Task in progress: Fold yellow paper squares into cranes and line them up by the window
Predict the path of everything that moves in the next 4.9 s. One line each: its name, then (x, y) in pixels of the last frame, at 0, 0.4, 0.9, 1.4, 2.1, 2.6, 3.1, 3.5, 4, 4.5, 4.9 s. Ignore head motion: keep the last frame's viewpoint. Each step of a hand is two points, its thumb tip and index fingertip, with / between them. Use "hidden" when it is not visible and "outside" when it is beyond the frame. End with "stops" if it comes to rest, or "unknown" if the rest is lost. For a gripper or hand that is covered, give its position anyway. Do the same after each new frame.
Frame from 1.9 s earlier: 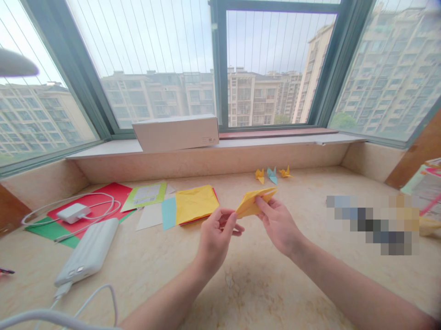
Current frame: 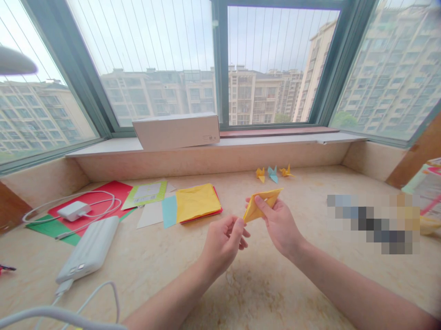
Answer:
partly folded yellow paper crane: (260, 204) (260, 204) (258, 207) (250, 203) (244, 203) (249, 206) (248, 209) (240, 207) (239, 216) (239, 218) (238, 221)
left hand: (245, 219)/(248, 233) (247, 220)/(249, 232) (247, 219)/(250, 233) (243, 216)/(247, 224) (248, 218)/(248, 223) (251, 222)/(248, 230) (235, 206)/(244, 216) (237, 208)/(236, 206) (245, 215)/(245, 212) (246, 216)/(247, 213) (244, 216)/(246, 216)
right hand: (258, 197)/(254, 197) (258, 197)/(254, 198) (247, 209)/(244, 208) (255, 200)/(243, 207) (249, 205)/(240, 211) (259, 194)/(248, 200) (250, 213)/(242, 211) (253, 210)/(241, 203) (246, 212)/(242, 207) (247, 213)/(243, 210) (246, 216)/(243, 216)

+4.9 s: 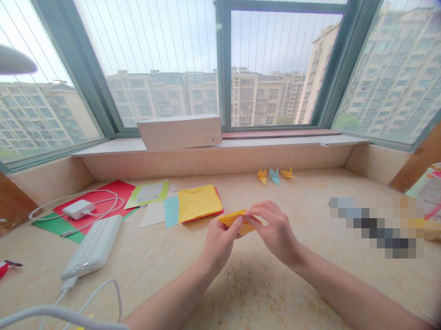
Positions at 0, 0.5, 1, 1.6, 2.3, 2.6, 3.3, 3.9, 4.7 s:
partly folded yellow paper crane: (240, 222) (238, 219) (238, 219) (239, 220) (241, 221) (242, 225) (233, 214) (236, 212) (239, 206)
left hand: (246, 217)/(248, 218) (239, 213)/(246, 213) (240, 214)/(246, 214) (240, 214)/(246, 217) (244, 217)/(248, 216) (242, 216)/(250, 220) (228, 208)/(235, 204) (234, 210)/(238, 204) (237, 216)/(234, 195)
right hand: (248, 217)/(245, 217) (251, 218)/(239, 217) (246, 217)/(245, 216) (244, 218)/(243, 204) (245, 218)/(242, 204) (242, 218)/(244, 213) (243, 228)/(235, 221) (243, 222)/(237, 220) (249, 217)/(242, 215)

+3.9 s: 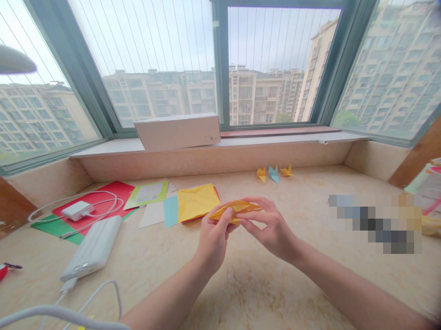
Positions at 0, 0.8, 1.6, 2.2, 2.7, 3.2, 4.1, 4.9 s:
partly folded yellow paper crane: (234, 211) (238, 205) (237, 211) (241, 212) (241, 211) (242, 209) (241, 212) (243, 214)
left hand: (233, 209)/(236, 203) (236, 215)/(232, 194) (237, 208)/(239, 207) (241, 213)/(242, 208) (247, 219)/(244, 208) (247, 219)/(243, 208) (243, 213)/(244, 213) (245, 216)/(245, 215)
right hand: (242, 221)/(235, 218) (248, 216)/(241, 214) (248, 217)/(244, 219) (248, 223)/(246, 224) (247, 216)/(248, 215) (247, 211)/(252, 200) (248, 214)/(252, 181) (245, 216)/(252, 180)

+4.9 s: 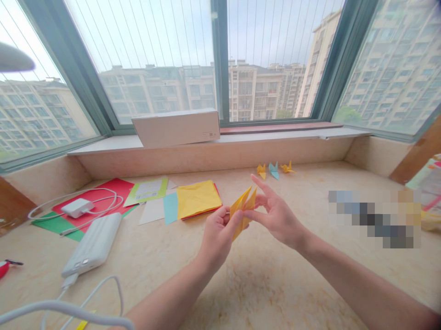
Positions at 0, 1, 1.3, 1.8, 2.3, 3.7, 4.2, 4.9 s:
partly folded yellow paper crane: (243, 210) (239, 208) (238, 206) (240, 206) (239, 202) (240, 209) (239, 209) (241, 212)
left hand: (244, 212)/(245, 212) (241, 212)/(238, 211) (244, 212)/(243, 213) (242, 212)/(242, 218) (242, 212)/(246, 210) (238, 208)/(232, 200) (239, 208)/(236, 205) (244, 212)/(245, 208)
right hand: (245, 212)/(251, 176) (246, 211)/(246, 208) (247, 212)/(246, 210) (244, 219)/(237, 217) (245, 211)/(239, 207) (244, 209)/(242, 206) (245, 206)/(239, 205) (244, 208)/(243, 204)

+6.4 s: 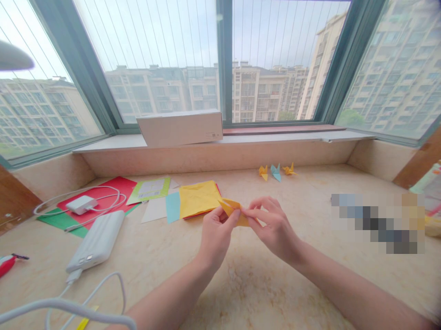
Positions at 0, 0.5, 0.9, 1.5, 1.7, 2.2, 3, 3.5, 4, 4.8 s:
partly folded yellow paper crane: (238, 213) (237, 215) (238, 215) (243, 220) (249, 229) (248, 228) (241, 217) (232, 209) (235, 208) (239, 204)
left hand: (242, 210)/(242, 208) (240, 208)/(240, 209) (239, 208)/(240, 208) (246, 212)/(246, 213) (253, 219)/(255, 216) (254, 219)/(257, 217) (241, 208)/(241, 210) (233, 204)/(233, 203) (234, 205)/(233, 203) (246, 213)/(239, 202)
right hand: (250, 216)/(240, 212) (247, 217)/(240, 216) (244, 213)/(242, 213) (244, 212)/(242, 215) (246, 210)/(240, 211) (246, 210)/(241, 215) (244, 214)/(243, 212) (244, 221)/(237, 215) (244, 224)/(234, 218) (250, 212)/(250, 212)

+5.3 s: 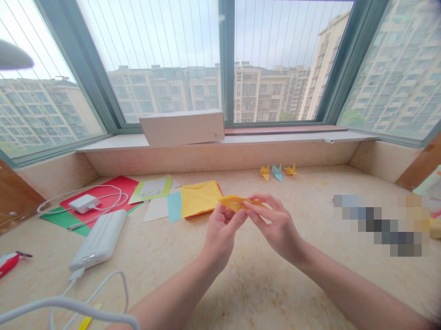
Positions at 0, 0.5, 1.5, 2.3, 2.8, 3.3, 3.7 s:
left hand: (247, 211)/(241, 203) (246, 211)/(243, 199) (244, 210)/(244, 203) (241, 208)/(242, 206) (238, 207)/(242, 205) (234, 206)/(242, 202) (239, 209)/(241, 204)
right hand: (251, 213)/(243, 206) (251, 211)/(245, 205) (251, 212)/(248, 213) stops

